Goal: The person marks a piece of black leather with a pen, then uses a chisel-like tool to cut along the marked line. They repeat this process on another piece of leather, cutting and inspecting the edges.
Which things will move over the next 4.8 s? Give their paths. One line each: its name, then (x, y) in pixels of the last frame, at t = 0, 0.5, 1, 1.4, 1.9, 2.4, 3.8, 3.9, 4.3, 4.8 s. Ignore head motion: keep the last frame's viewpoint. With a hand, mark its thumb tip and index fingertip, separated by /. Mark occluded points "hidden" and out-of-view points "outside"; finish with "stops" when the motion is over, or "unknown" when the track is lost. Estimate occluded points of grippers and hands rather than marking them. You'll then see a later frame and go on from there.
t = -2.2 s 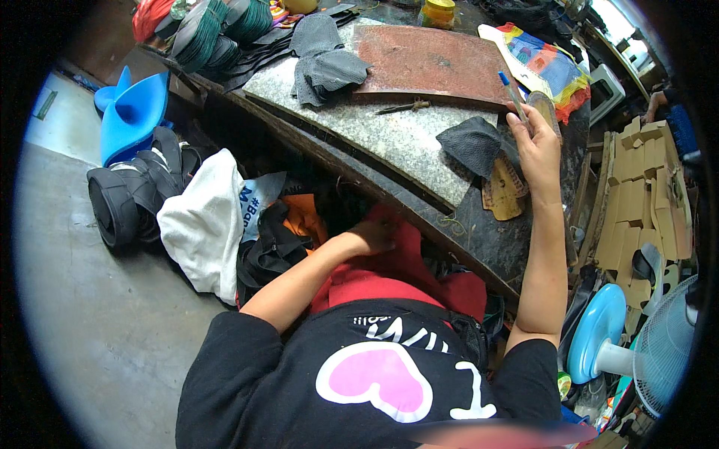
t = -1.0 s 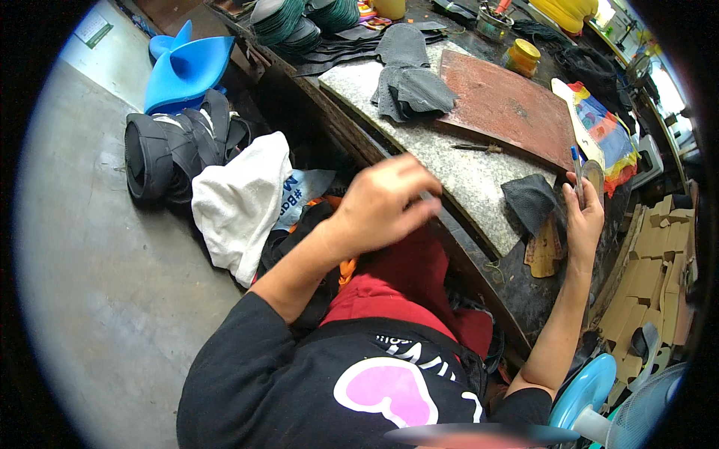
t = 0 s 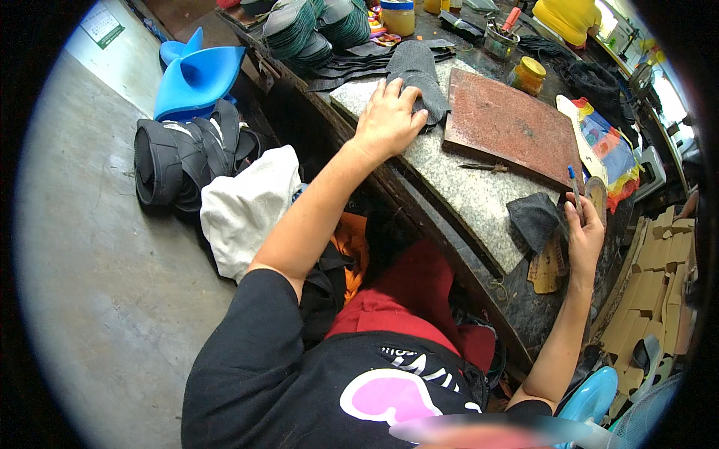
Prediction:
pen with blue cap: (575, 192) (581, 190) (561, 187) (559, 185) (569, 184) (597, 194) (597, 199) (597, 199) (598, 199) (606, 201)
black leather piece: (534, 219) (534, 219) (534, 219) (531, 218) (538, 216) (548, 220) (545, 223) (545, 222) (546, 220) (551, 216)
left hand: (424, 113)/(415, 91) (435, 119)/(437, 89) (507, 193)/(497, 172) (512, 222)/(506, 195) (520, 211)/(515, 200) (525, 211)/(524, 173) stops
right hand: (568, 203)/(569, 195) (572, 201)/(574, 192) (555, 200)/(563, 202) (543, 206)/(557, 198) (552, 202)/(556, 190) (557, 202)/(570, 174) (556, 202)/(565, 177) (556, 203)/(565, 176) (559, 202)/(569, 176) (565, 200)/(576, 175)

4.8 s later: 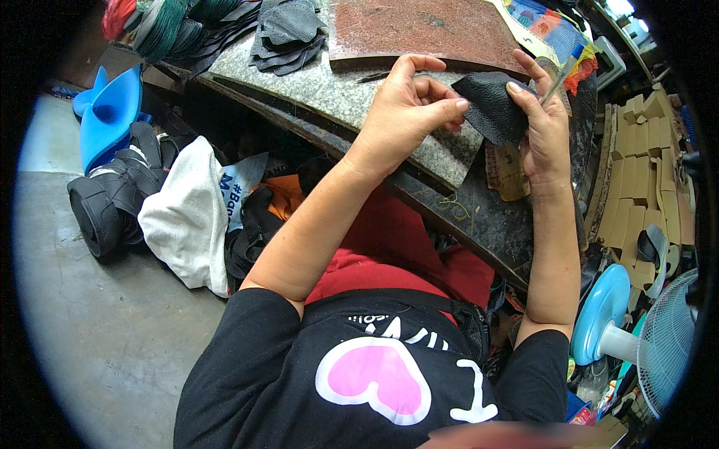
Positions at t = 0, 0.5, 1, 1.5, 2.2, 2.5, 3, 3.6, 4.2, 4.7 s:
pen with blue cap: (562, 76) (553, 75) (553, 80) (571, 80) (571, 80) (571, 84) (515, 71) (501, 76) (528, 68) (514, 58)
black leather piece: (492, 104) (486, 110) (487, 106) (516, 101) (512, 99) (513, 94) (460, 91) (456, 105) stops
metal chisel tool: (373, 76) (373, 76) (373, 76) (383, 26) outside outside outside (417, 86) (434, 129) (440, 130)
reddish-brown cutting board: (422, 29) (422, 29) (422, 29) (422, 29) (428, 28) (434, 34) (449, 51) (432, 47) stops
left hand: (461, 105)/(444, 67) (451, 98)/(440, 64) (450, 100)/(442, 68) (405, 86)/(405, 76) outside outside (369, 4)/(357, 0) (405, 97)/(410, 86) (416, 128)/(426, 116) (424, 130)/(427, 117)
right hand: (508, 85)/(513, 55) (503, 88)/(505, 59) (504, 86)/(509, 55) (533, 85)/(540, 58) (534, 87)/(538, 60) (535, 84)/(541, 57) (483, 87)/(481, 56) (476, 103)/(469, 73) (497, 89)/(491, 70) (490, 86)/(492, 63)

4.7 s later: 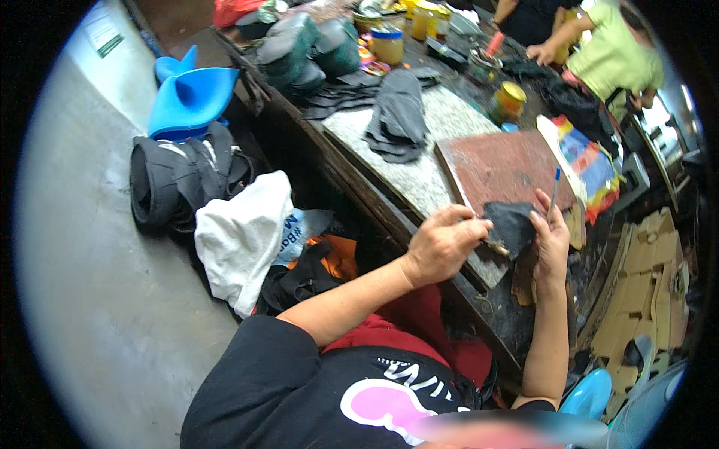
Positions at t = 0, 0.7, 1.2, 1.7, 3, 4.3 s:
pen with blue cap: (554, 194) (533, 169) (535, 178) (532, 179) (515, 179) (538, 181)
metal chisel tool: (491, 244) (492, 244) (495, 251) (489, 248) (486, 247) (469, 191)
left hand: (478, 240)/(484, 232) (481, 239)/(492, 226) (477, 244)/(485, 237) (473, 244)/(484, 238) (471, 242)/(480, 237) (486, 223)/(467, 208)
right hand: (531, 214)/(536, 194) (518, 199)/(523, 173) (516, 205)/(521, 195) (510, 208)/(517, 198) (507, 203)/(519, 198) (523, 206)/(522, 201)

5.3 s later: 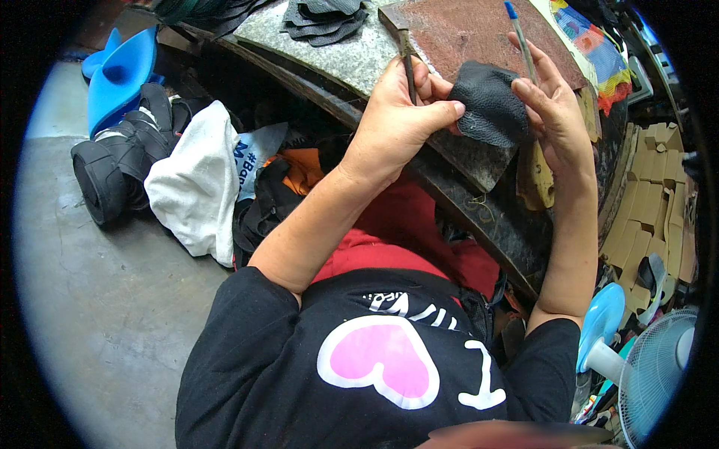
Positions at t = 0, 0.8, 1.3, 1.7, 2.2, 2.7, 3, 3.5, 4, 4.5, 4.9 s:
pen with blue cap: (521, 42) (538, 48) (542, 47) (544, 48) (545, 44) (542, 43) (531, 49) (532, 48) (532, 49) (532, 45) (530, 43)
black leather piece: (490, 103) (497, 111) (494, 106) (494, 106) (493, 101) (497, 122) stops
right hand: (507, 87)/(512, 42) (503, 78)/(512, 41) (508, 74)/(517, 39) (511, 75)/(518, 40) (511, 74)/(527, 35) (523, 78)/(522, 36) (504, 95)/(499, 48) (508, 93)/(502, 52) (509, 89)/(506, 53) (509, 84)/(506, 50) (508, 82)/(506, 51)

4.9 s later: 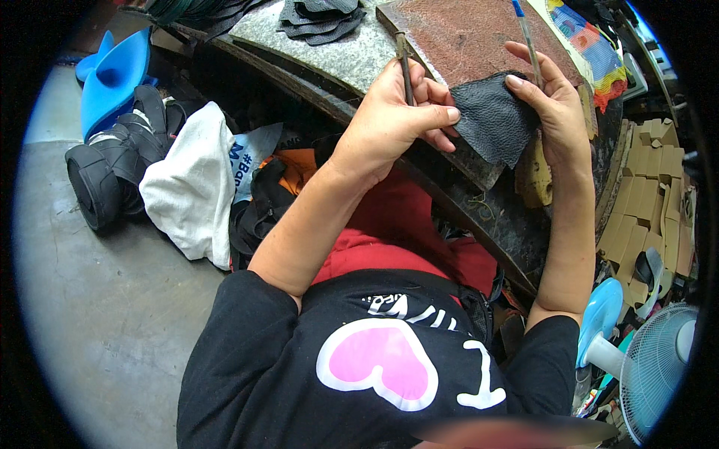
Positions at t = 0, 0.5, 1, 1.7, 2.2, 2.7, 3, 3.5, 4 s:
pen with blue cap: (528, 42) (524, 39) (507, 33) (467, 133) (463, 136) (468, 143) (458, 140) (456, 148) (459, 151)
black leather piece: (493, 117) (489, 98) (492, 84) (486, 82) stops
metal chisel tool: (404, 68) (405, 72) (421, 65) (410, 78) (416, 88) (445, 61) (439, 57) (434, 58) (429, 56)
left hand: (457, 112)/(423, 85) (454, 105)/(424, 89) (442, 97)/(427, 77) (438, 95)/(423, 83) (442, 96)/(428, 84) (457, 81)/(451, 67) (451, 86)/(442, 70) (452, 91)/(440, 74) (442, 81)/(430, 72)
right hand: (506, 80)/(503, 50) (511, 83)/(516, 42) (501, 71)/(505, 29) (493, 137)/(485, 116) (506, 125)/(498, 116) (497, 128)/(488, 115) (495, 131)/(486, 117) stops

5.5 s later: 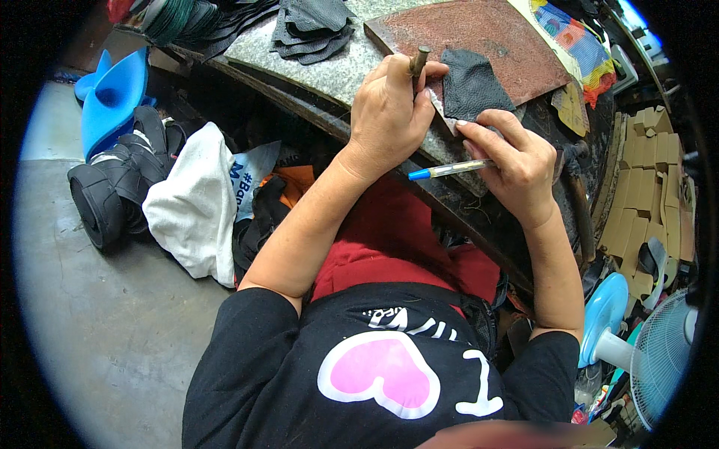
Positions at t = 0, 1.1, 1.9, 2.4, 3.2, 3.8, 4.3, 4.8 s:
pen with blue cap: (452, 168) (455, 160) (532, 77) (522, 80) (516, 81) (518, 83) (542, 78) (559, 79)
black leather piece: (473, 85) (475, 88) (478, 90) (474, 91) (472, 92) (473, 93) (481, 96) (506, 93)
metal chisel tool: (417, 66) (422, 70) (441, 61) (423, 58) (407, 55) (416, 59) (414, 52) (455, 57)
reddish-brown cutting board: (464, 52) (464, 52) (464, 52) (464, 52) (464, 52) (464, 52) (464, 52) (481, 52)
left hand: (419, 90)/(417, 74) (424, 87)/(432, 61) (452, 94)/(449, 66) (436, 99)/(436, 69) (430, 80)/(421, 58) (432, 83)/(416, 69) (432, 69)/(419, 69) (456, 51)/(434, 38)
right hand: (469, 142)/(468, 124) (482, 139)/(475, 124) (528, 98)/(521, 98) (509, 105)/(513, 110) (512, 107)/(513, 112) (509, 111)/(512, 117) (527, 101)/(532, 95) (538, 101)/(540, 84)

